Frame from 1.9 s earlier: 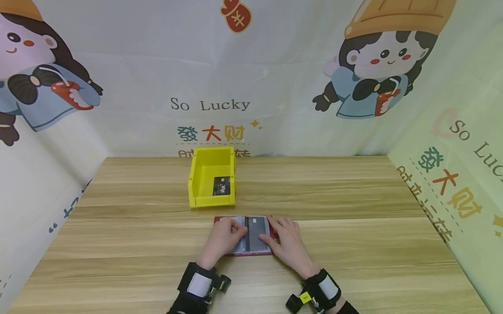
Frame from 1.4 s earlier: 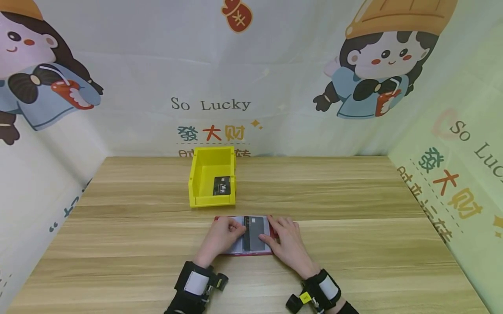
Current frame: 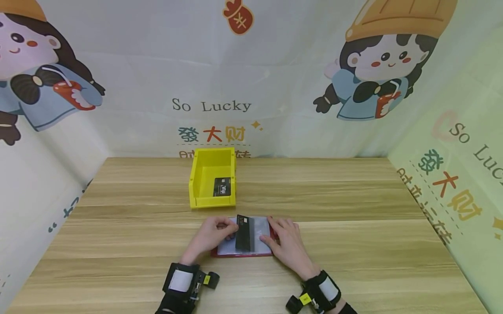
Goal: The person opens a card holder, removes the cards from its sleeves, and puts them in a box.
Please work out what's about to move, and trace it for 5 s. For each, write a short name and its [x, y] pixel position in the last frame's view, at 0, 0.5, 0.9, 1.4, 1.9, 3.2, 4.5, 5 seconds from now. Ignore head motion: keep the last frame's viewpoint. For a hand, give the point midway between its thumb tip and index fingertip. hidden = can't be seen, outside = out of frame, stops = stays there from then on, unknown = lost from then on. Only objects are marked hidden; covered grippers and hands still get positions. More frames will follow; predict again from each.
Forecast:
plain black chip card: [245, 234] [241, 232] [238, 227] [224, 208] [217, 191] [222, 183] stops
left hand: [232, 223] [228, 221] [224, 217] [211, 200] [206, 187] [217, 179] [218, 187] [230, 206]

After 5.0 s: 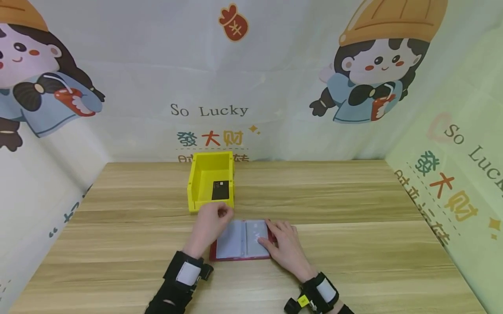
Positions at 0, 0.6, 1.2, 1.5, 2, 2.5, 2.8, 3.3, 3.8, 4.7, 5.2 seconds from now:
left hand: [228, 209] [236, 233] [238, 235] [238, 235] [237, 233] [236, 228] [233, 225] [229, 221] [220, 221] [234, 229] [239, 229]
right hand: [256, 225] [257, 224] [250, 221] [250, 222] [254, 228] [245, 234] [238, 232] [231, 239] [233, 240] [257, 226] [256, 226]

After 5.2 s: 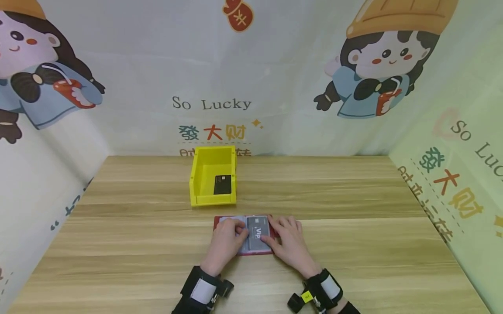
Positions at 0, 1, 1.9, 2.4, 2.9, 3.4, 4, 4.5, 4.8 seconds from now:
black VIP card: [259, 234] [258, 234] [258, 233] [255, 234] [254, 233] [252, 233] [247, 233] [243, 231] [242, 231]

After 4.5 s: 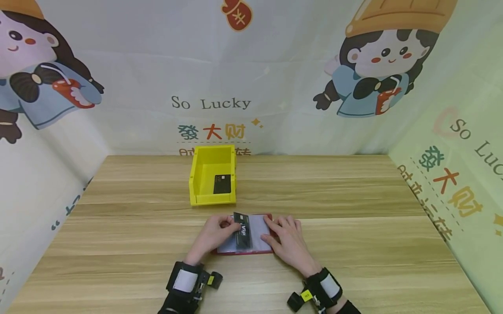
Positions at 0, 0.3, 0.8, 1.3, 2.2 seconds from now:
black VIP card: [243, 230] [242, 230] [230, 211] [216, 187] [221, 180]
left hand: [233, 223] [232, 222] [220, 206] [206, 182] [213, 172]

